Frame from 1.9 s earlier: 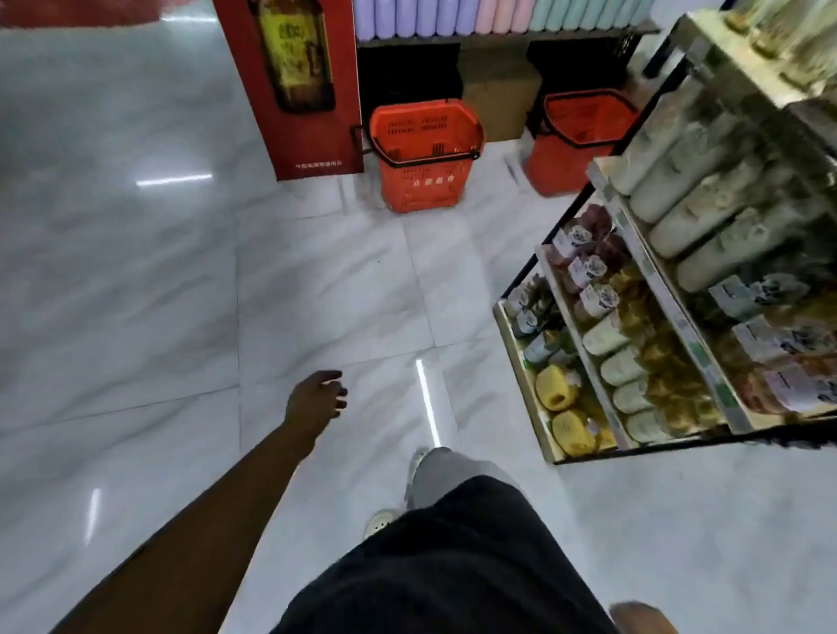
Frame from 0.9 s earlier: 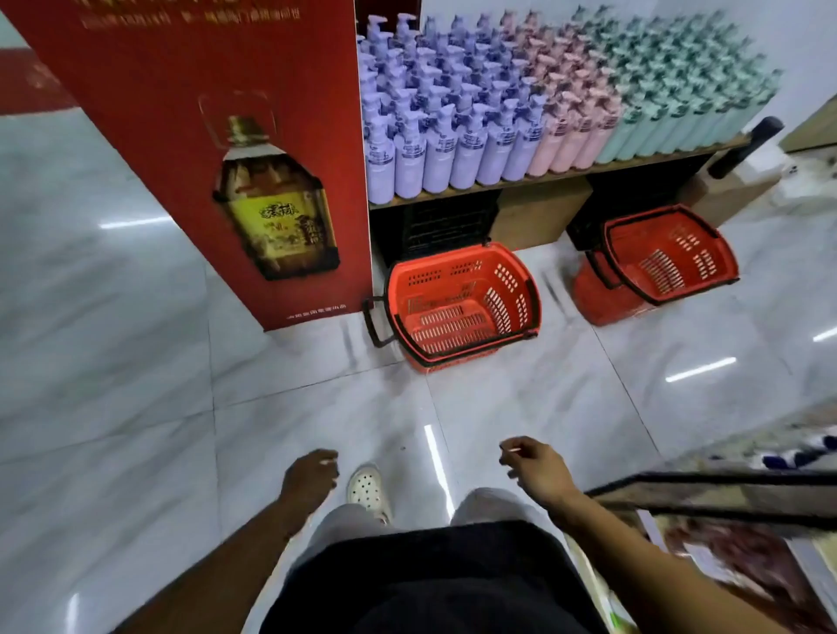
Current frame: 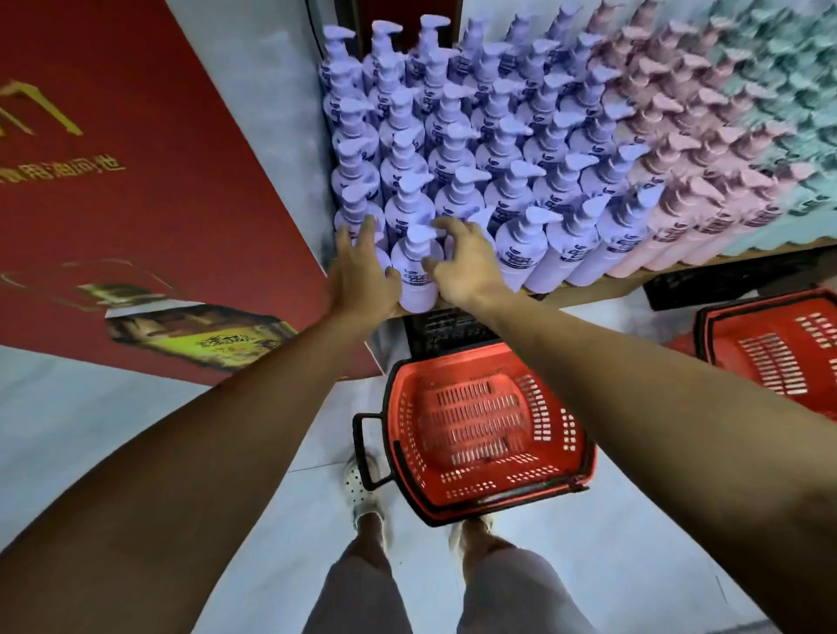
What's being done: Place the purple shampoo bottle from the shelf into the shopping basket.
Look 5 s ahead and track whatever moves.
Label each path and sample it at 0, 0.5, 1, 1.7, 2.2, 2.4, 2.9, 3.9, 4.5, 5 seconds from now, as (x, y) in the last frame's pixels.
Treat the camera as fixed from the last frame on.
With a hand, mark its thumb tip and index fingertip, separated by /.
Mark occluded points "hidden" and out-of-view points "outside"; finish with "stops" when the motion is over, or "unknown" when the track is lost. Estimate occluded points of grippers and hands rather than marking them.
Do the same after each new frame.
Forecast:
purple pump shampoo bottle: (375, 269) (378, 275) (382, 286) (403, 359) (438, 424) (443, 429) (444, 429) (443, 438) (424, 441) (427, 444)
purple pump shampoo bottle: (417, 272) (416, 274) (417, 274) (471, 354) (483, 421) (480, 426) (476, 430) (473, 431) (455, 435) (454, 434)
left hand: (388, 268)/(367, 218) (376, 262)/(361, 242) (380, 278)/(368, 254) (411, 329)/(395, 342) (445, 394)/(433, 393) (452, 404)/(444, 401) (454, 408)/(447, 405) (461, 419)/(443, 407) (439, 420)/(415, 411) (433, 413)/(422, 404)
right hand: (427, 261)/(432, 227) (405, 257)/(424, 243) (416, 254)/(434, 253) (465, 322)/(509, 315) (474, 393)/(494, 390) (472, 399)/(482, 401) (468, 406)/(477, 406) (455, 422)/(468, 416) (444, 427)/(448, 420) (446, 432)/(449, 423)

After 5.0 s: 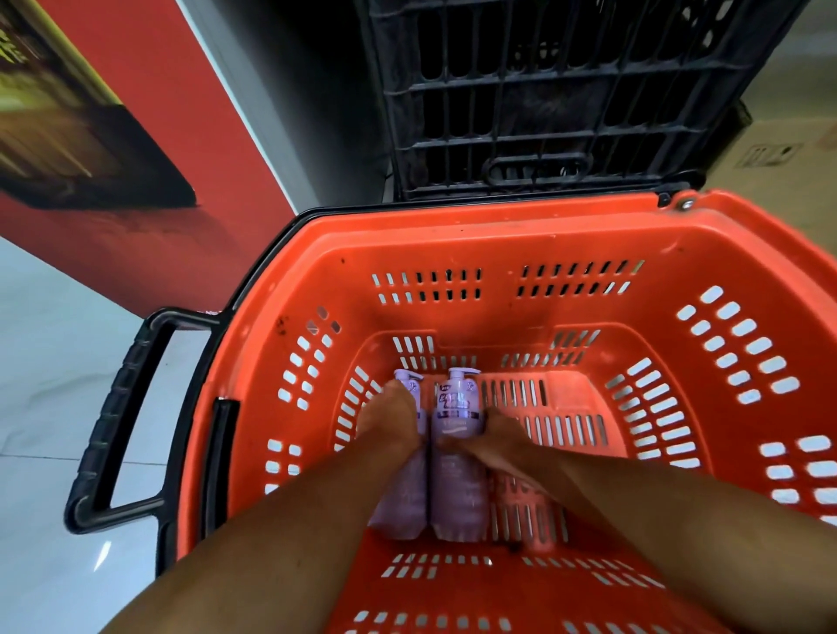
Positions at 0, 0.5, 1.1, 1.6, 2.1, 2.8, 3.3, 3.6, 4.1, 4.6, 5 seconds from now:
purple pump shampoo bottle: (404, 477) (401, 467) hidden hidden hidden hidden (398, 447) stops
purple pump shampoo bottle: (459, 464) (457, 459) hidden hidden hidden hidden (454, 440) stops
purple pump shampoo bottle: outside outside outside outside outside outside (484, 149) (507, 386) (519, 465) stops
purple pump shampoo bottle: outside outside outside outside outside outside (670, 201) (631, 407) (596, 441) (589, 464) (584, 467)
left hand: (420, 403)/(402, 382) (419, 400)/(416, 387) outside outside outside outside (606, 162)/(438, 38) (567, 398)/(484, 347) (561, 459)/(492, 419) (572, 460)/(485, 418) (561, 461)/(504, 379)
right hand: (441, 451)/(451, 433) (445, 410)/(450, 418) outside outside outside outside (640, 193)/(690, 123) (581, 401)/(634, 380) (555, 431)/(592, 421) (546, 450)/(593, 449) (547, 464)/(590, 469)

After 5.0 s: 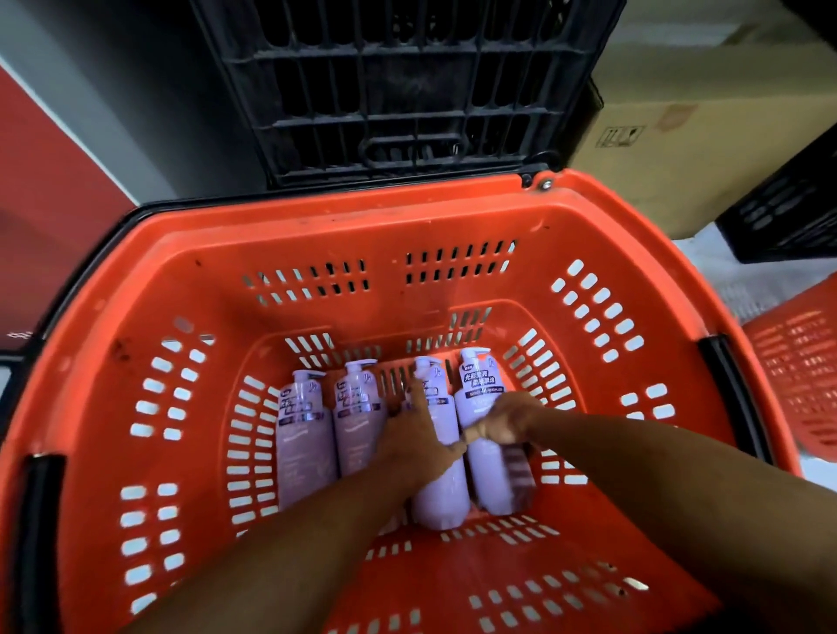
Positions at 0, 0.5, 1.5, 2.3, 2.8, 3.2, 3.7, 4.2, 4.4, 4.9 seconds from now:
purple pump shampoo bottle: (437, 448) (429, 455) hidden hidden hidden hidden hidden (419, 543) stops
purple pump shampoo bottle: (492, 435) (480, 440) hidden hidden hidden hidden hidden (476, 483) stops
purple pump shampoo bottle: outside outside outside outside outside outside outside outside (303, 271) (318, 445)
purple pump shampoo bottle: outside outside outside outside outside outside outside outside (450, 196) (420, 368)
left hand: (469, 435)/(410, 364) (455, 432)/(414, 366) outside outside unknown
right hand: (457, 440)/(496, 437) (449, 430)/(479, 437) outside outside outside outside unknown

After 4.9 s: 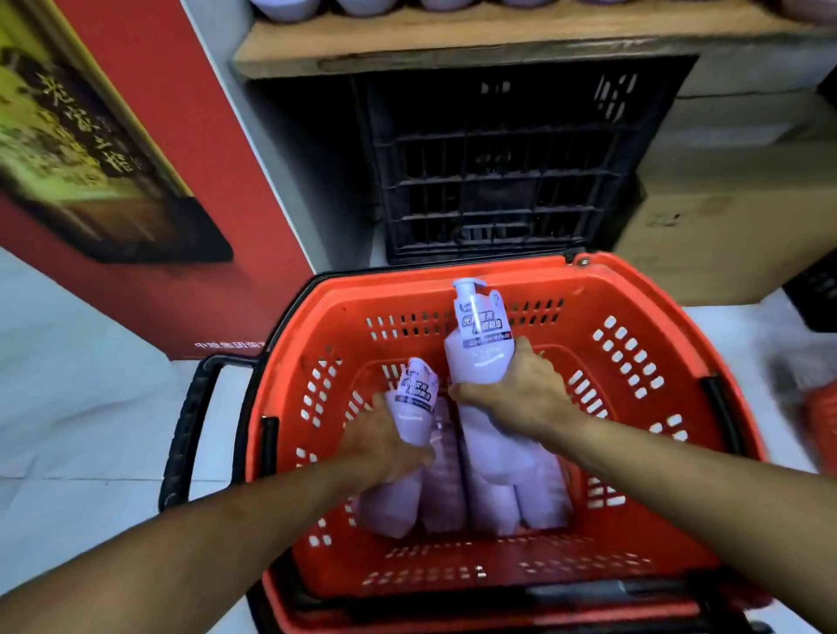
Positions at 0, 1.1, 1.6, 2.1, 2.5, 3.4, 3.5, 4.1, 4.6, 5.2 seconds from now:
purple pump shampoo bottle: (399, 451) (414, 461) (396, 459) (380, 457) (377, 461) (376, 398) hidden hidden hidden hidden
purple pump shampoo bottle: (489, 390) (469, 446) (471, 453) (434, 444) (425, 451) (423, 405) (418, 426) stops
purple pump shampoo bottle: (288, 8) (288, 8) (288, 8) (288, 8) (288, 8) (288, 8) (288, 8) (288, 8) (288, 8) outside
purple pump shampoo bottle: (369, 7) (369, 7) (369, 7) (369, 7) (369, 7) (369, 7) (369, 7) (369, 7) (369, 7) outside
left hand: (435, 450)/(388, 403) (452, 448)/(417, 398) unknown
right hand: (443, 388)/(497, 362) (432, 422)/(461, 413) (462, 425)/(486, 457) (380, 451)/(427, 394) (394, 432)/(432, 424) (422, 412)/(438, 402) (428, 372)/(442, 370) outside outside outside

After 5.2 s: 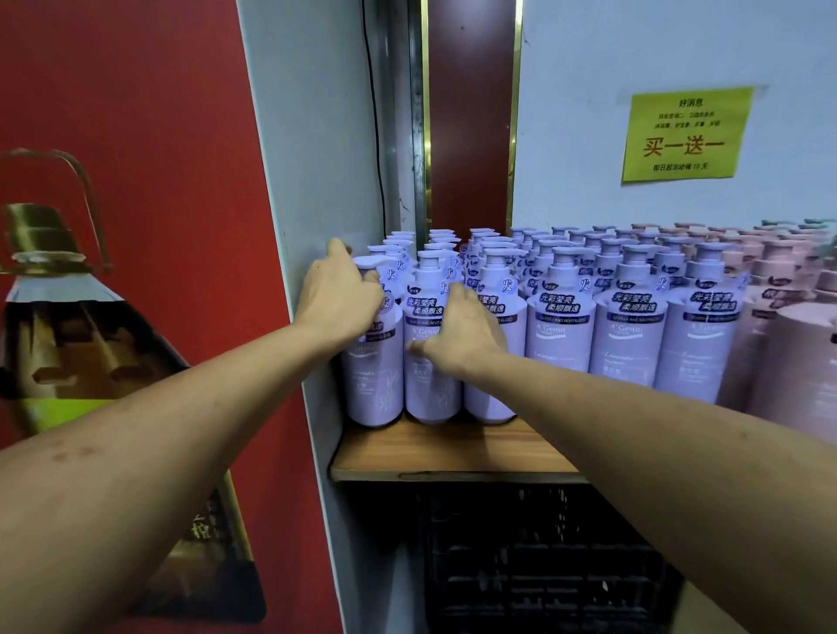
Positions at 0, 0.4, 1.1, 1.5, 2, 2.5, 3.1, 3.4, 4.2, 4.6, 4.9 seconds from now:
purple pump shampoo bottle: (373, 353) (373, 359) (382, 376) (380, 370) (383, 373) (461, 596) outside outside outside outside outside
purple pump shampoo bottle: (430, 346) (430, 347) (454, 367) (455, 361) (467, 372) (578, 629) outside outside outside outside outside
left hand: (365, 271)/(354, 261) (377, 290)/(377, 281) (393, 261)/(385, 295) (417, 377)/(373, 351) (425, 390)/(378, 370) (522, 630)/(452, 560) outside outside outside outside outside
right hand: (408, 342)/(449, 293) (399, 348)/(443, 293) (425, 368)/(471, 303) (404, 420)/(472, 388) (419, 432)/(478, 386) outside/(568, 591) outside outside outside outside outside

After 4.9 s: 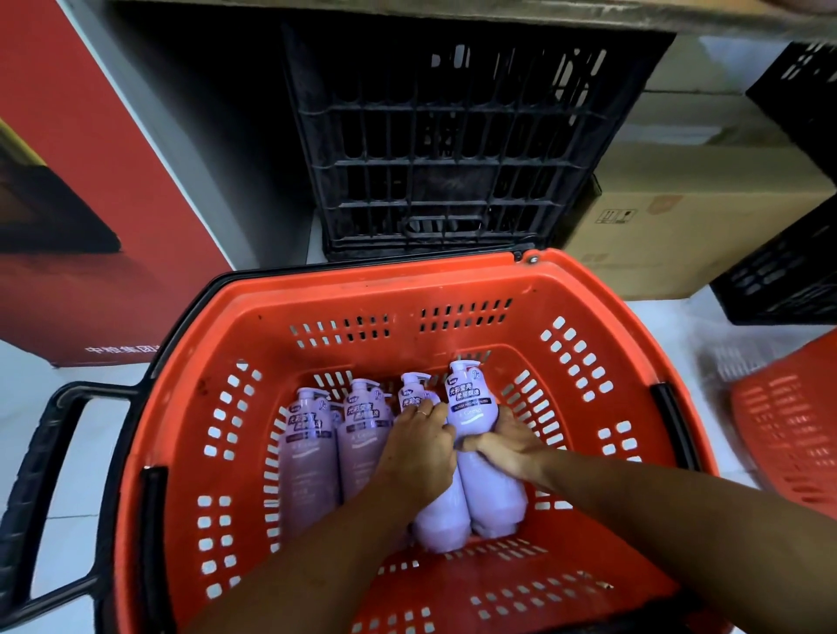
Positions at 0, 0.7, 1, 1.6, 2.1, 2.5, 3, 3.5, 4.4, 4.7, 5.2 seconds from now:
purple pump shampoo bottle: (434, 468) (447, 581) stops
purple pump shampoo bottle: (483, 451) (512, 540) stops
purple pump shampoo bottle: outside outside outside outside outside outside outside outside (316, 406) (318, 470) (303, 484)
purple pump shampoo bottle: outside outside outside outside outside outside outside outside (445, 366) (442, 410) (423, 424)
left hand: (446, 466)/(441, 449) (430, 217)/(438, 192) outside outside outside outside outside outside (372, 399)/(304, 346) (370, 448)/(294, 414) (348, 458)/(272, 414)
right hand: (462, 448)/(469, 428) (439, 248)/(432, 241) outside outside outside outside outside outside (383, 356)/(431, 299) (383, 398)/(431, 353) (364, 419)/(410, 366)

